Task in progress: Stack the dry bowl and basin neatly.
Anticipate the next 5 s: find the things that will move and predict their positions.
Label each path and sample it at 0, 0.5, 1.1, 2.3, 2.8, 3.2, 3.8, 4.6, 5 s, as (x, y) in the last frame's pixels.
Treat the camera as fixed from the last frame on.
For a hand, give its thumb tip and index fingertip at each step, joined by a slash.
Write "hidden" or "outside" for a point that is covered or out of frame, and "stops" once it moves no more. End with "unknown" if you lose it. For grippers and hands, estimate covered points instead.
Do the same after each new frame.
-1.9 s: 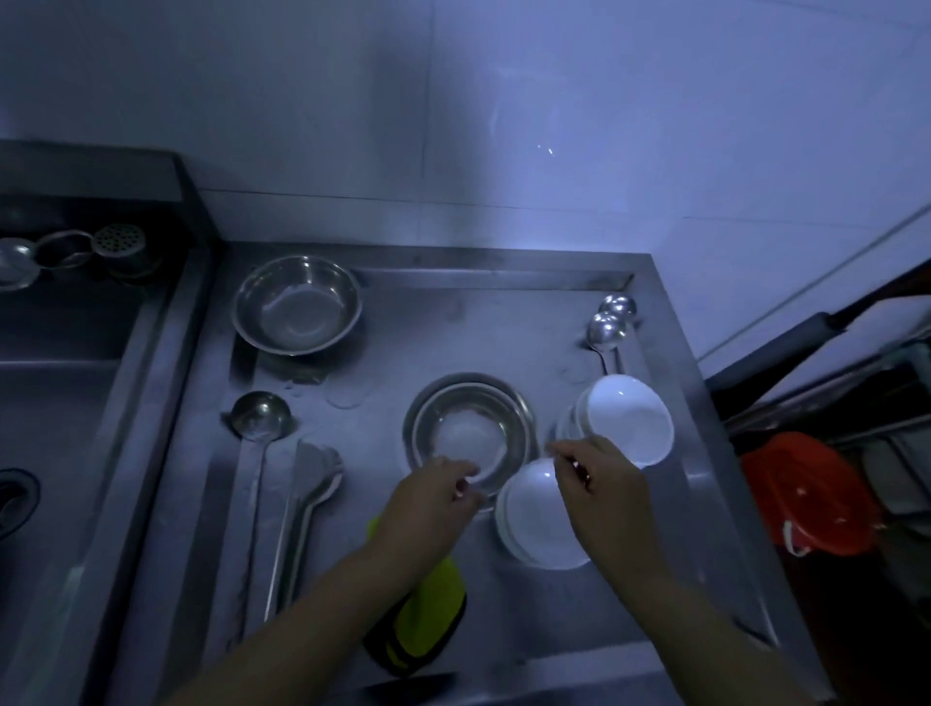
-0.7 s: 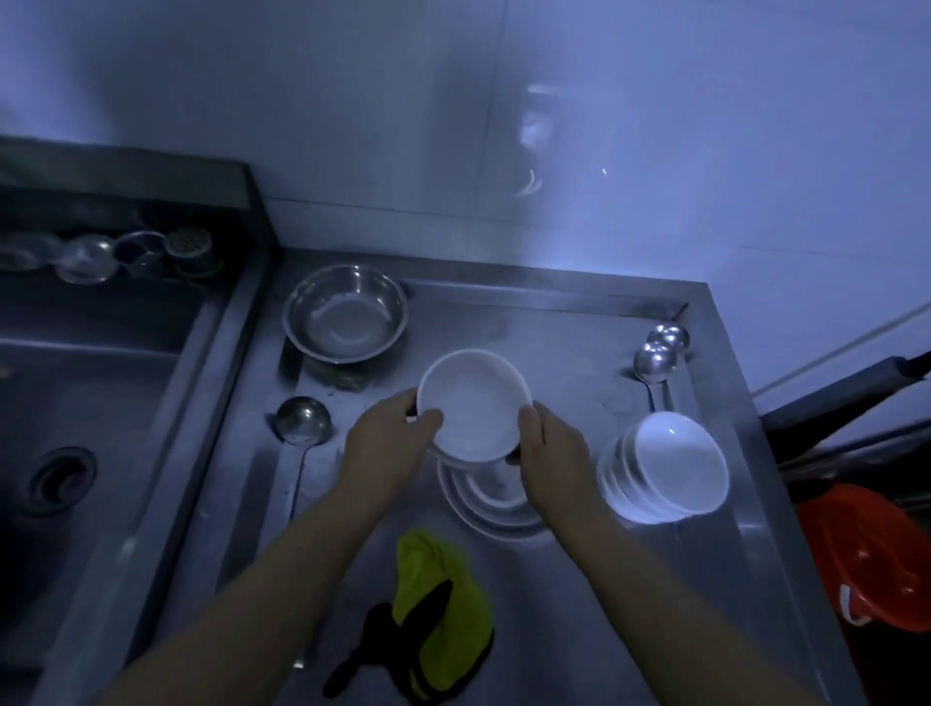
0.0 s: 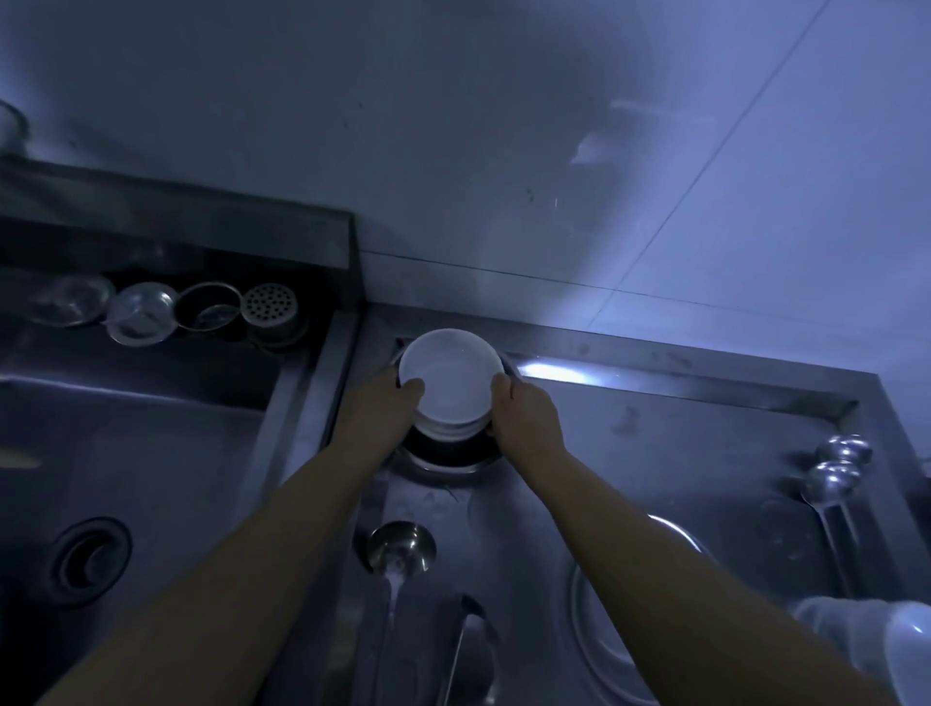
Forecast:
stack of white bowls: (451, 381) (452, 381) (462, 413) stops
stack of white bowls: (899, 652) (899, 652) (899, 652) (840, 588) (511, 373) (458, 347) (463, 354) (465, 372) (465, 372)
short stack of white bowls: (819, 620) (819, 620) (819, 620) (819, 620) (819, 620) (819, 620) (819, 620) (887, 687) (872, 671)
left hand: (422, 381)/(423, 389) (416, 385)/(408, 371) (753, 626)/(738, 562) (906, 673)/(873, 637) (499, 422)/(476, 421) (430, 371)/(415, 380) (458, 408)/(440, 362) outside/(832, 660) outside/(831, 664)
right hand: (501, 377)/(495, 403) (514, 376)/(511, 395) (911, 661)/(891, 606) outside (585, 391)/(600, 438) (512, 355)/(525, 386) (565, 404)/(583, 441) outside (921, 690)/(904, 705)

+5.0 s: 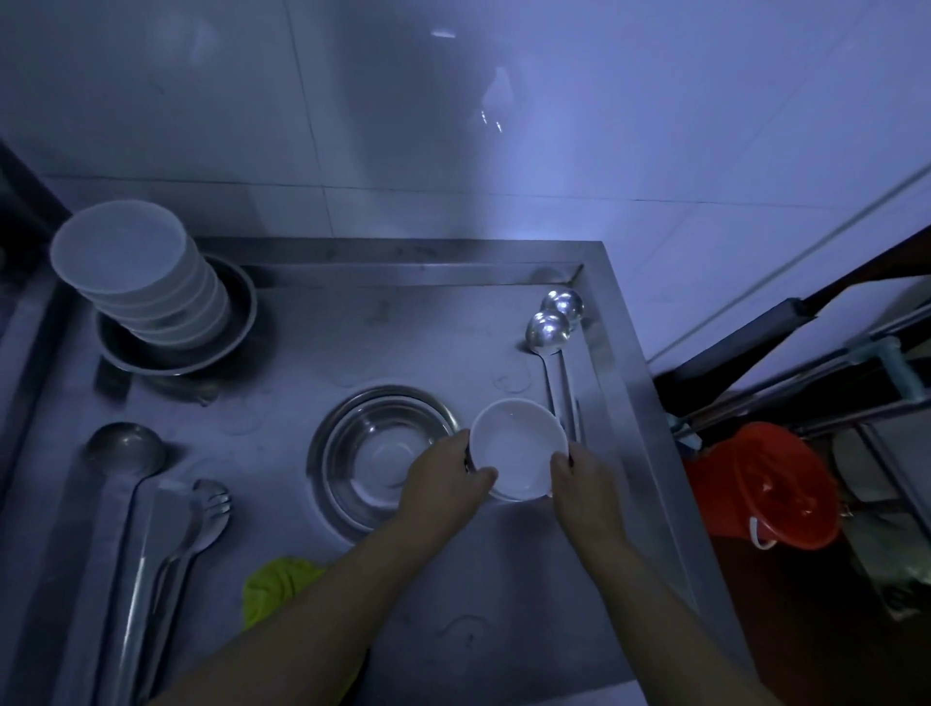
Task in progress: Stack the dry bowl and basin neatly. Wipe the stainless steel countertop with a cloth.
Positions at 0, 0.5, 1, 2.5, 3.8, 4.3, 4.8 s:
short stack of white bowls: (518, 450) (235, 272) (62, 205) (90, 220) stops
yellow cloth with black trim: (285, 594) (285, 594) (285, 594) (321, 693) (470, 618) (449, 648) (486, 448)
left hand: (493, 471)/(485, 451) (194, 314)/(197, 289) (8, 246)/(29, 223) outside/(281, 703) (388, 684)/(401, 682) (315, 656)/(350, 630) (349, 542)/(357, 528)
right hand: (557, 456)/(551, 472) (291, 264)/(305, 301) (145, 201)/(141, 220) (320, 647)/(348, 591) (530, 657)/(540, 640) (379, 698)/(416, 598) (450, 467)/(455, 422)

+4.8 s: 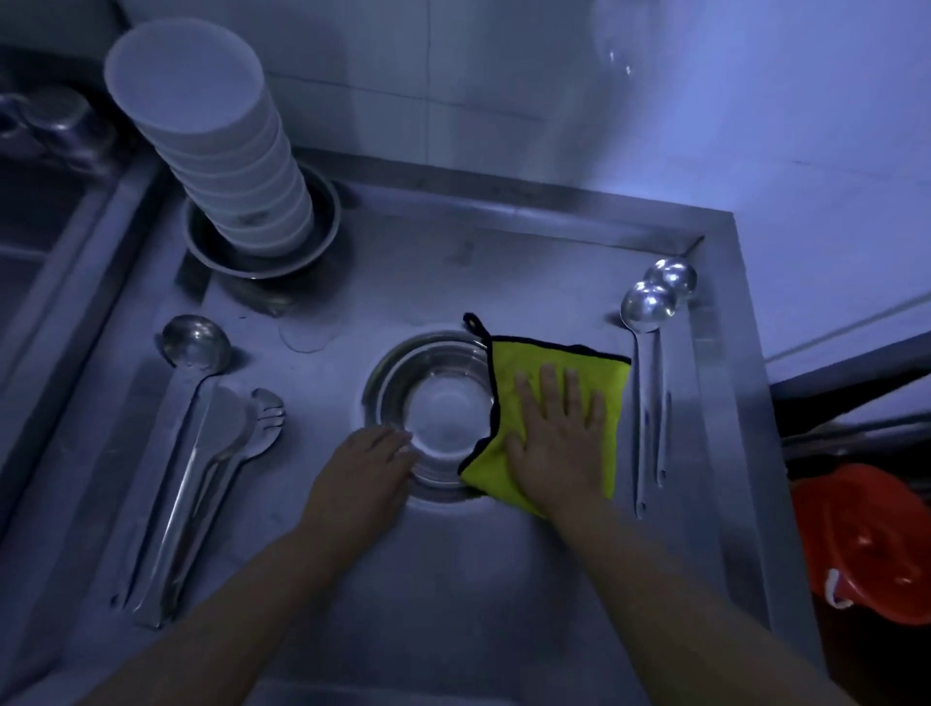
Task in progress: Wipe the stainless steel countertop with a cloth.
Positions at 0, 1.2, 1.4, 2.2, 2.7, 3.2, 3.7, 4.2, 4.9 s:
yellow cloth with black trim: (553, 422) (469, 388) (432, 368) (428, 448) (372, 296) (389, 222) (444, 229) (438, 198) (407, 242)
left hand: (394, 485)/(404, 473) (400, 475)/(395, 478) (401, 477)/(396, 477) (391, 495)/(400, 486) (353, 410)/(365, 386) (383, 357)/(381, 331) (392, 360)/(385, 329) (396, 367)/(385, 329) (390, 360)/(379, 333)
right hand: (513, 432)/(525, 386) (480, 428)/(481, 427) (432, 394)/(443, 404) (410, 442)/(405, 448) (354, 322)/(353, 291) (367, 246)/(356, 205) (417, 247)/(423, 211) (410, 229)/(396, 195) (382, 257)/(379, 220)

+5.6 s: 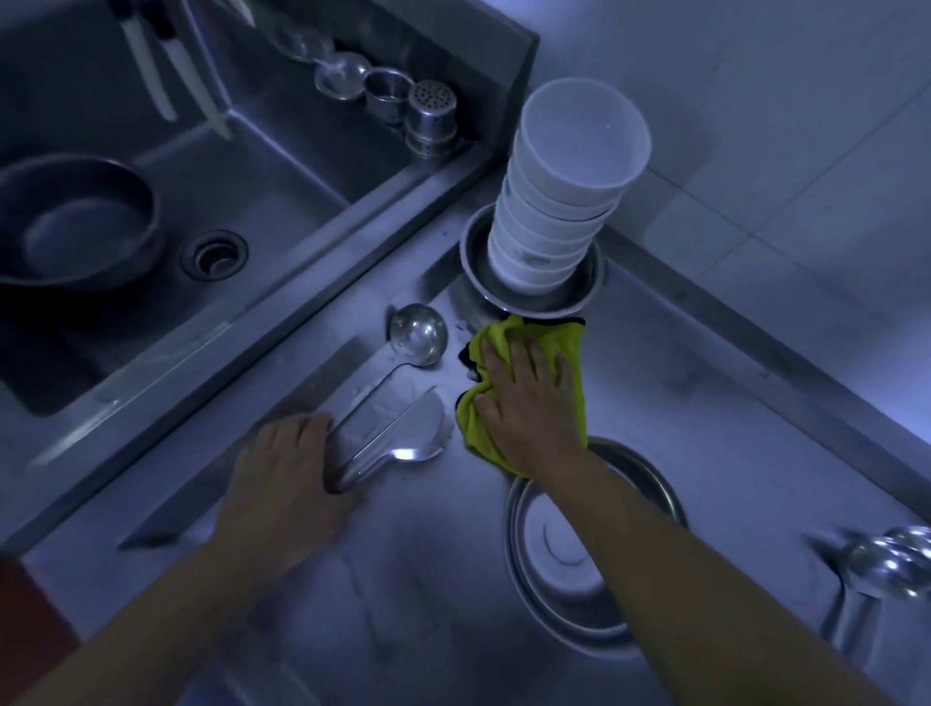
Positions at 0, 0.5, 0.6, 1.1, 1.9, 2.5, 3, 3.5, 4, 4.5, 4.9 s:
yellow cloth with black trim: (524, 393) (521, 398) (520, 398) (423, 328) (297, 374) (235, 360) (208, 329) (45, 523) (308, 436) (475, 430) (317, 576)
steel tongs and ladle: (378, 415) (360, 413) (348, 408) (243, 263) (100, 244) (52, 246) outside outside (142, 306) (282, 340) (327, 379)
left hand: (361, 490)/(321, 443) (307, 455)/(292, 455) (292, 443)/(282, 449) (171, 310)/(136, 328) (7, 294)/outside outside outside outside (25, 365)/outside (196, 388)/(140, 408) (262, 425)/(219, 447)
right hand: (485, 392)/(491, 349) (481, 404)/(492, 346) (479, 404)/(497, 341) (384, 308)/(429, 269) (251, 365)/(311, 320) (236, 342)/(266, 294) (149, 334)/(203, 300) outside (240, 445)/(316, 414) (424, 422)/(485, 398) (241, 595)/(310, 532)

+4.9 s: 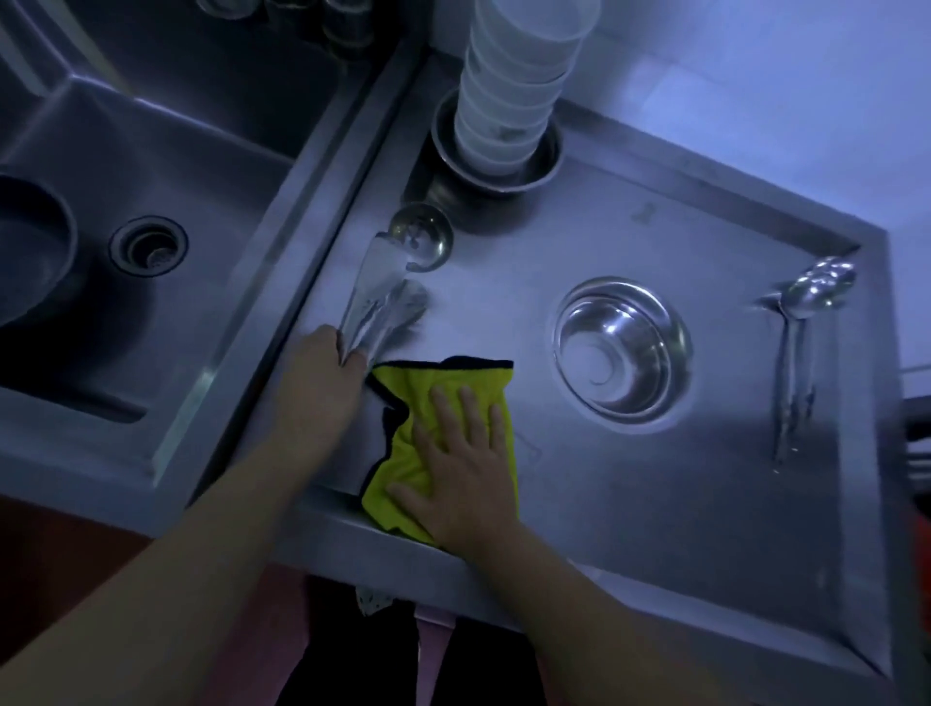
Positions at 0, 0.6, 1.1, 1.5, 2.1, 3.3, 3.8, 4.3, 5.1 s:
yellow cloth with black trim: (441, 448) (560, 447) (504, 408) (420, 528) (658, 606) outside (724, 579) (706, 568) (780, 600)
steel tongs and ladle: (381, 294) (396, 310) (387, 342) stops
left hand: (356, 344)/(338, 368) (368, 383)/(353, 362) (274, 397)/(270, 362) (258, 488)/(268, 446) (561, 565)/(569, 524) (891, 605)/(897, 615) (685, 572)/(685, 558) (651, 594)/(636, 568) (657, 610)/(646, 570)
right hand: (392, 483)/(416, 424) (502, 460)/(544, 426) (450, 423)/(485, 369) (358, 561)/(388, 503) (623, 667)/(610, 581) outside (739, 603)/(729, 586) (712, 535)/(693, 516) outside

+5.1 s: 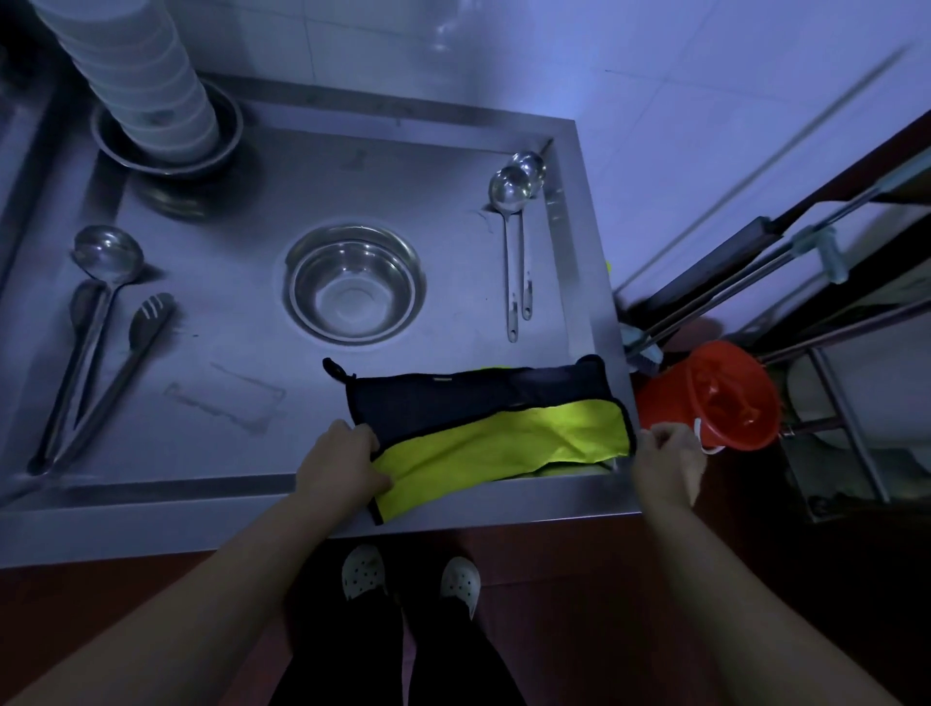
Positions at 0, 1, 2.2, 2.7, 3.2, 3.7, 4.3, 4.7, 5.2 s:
yellow cloth with black trim: (492, 434) (482, 400) (383, 383) (229, 422) (443, 449) (559, 404) (563, 337) (549, 225) (476, 187)
pair of steel ladles: (518, 236) (518, 236) (518, 236) (518, 236) (518, 236) (518, 236) (499, 202) (469, 153) (340, 118)
left hand: (385, 478)/(374, 450) (437, 470)/(438, 443) (217, 371)/(227, 357) (43, 412)/(48, 394) (241, 368)/(253, 356) (483, 312)/(481, 302) (483, 241)/(474, 247) (445, 195)/(439, 200) (341, 176)/(341, 190)
right hand: (648, 434)/(647, 434) (590, 417)/(620, 413) (347, 428)/(324, 388) (185, 474)/(158, 447) (412, 493)/(384, 455) (520, 428)/(510, 386) (531, 367)/(519, 327) (514, 243)/(513, 211) (443, 190)/(440, 161)

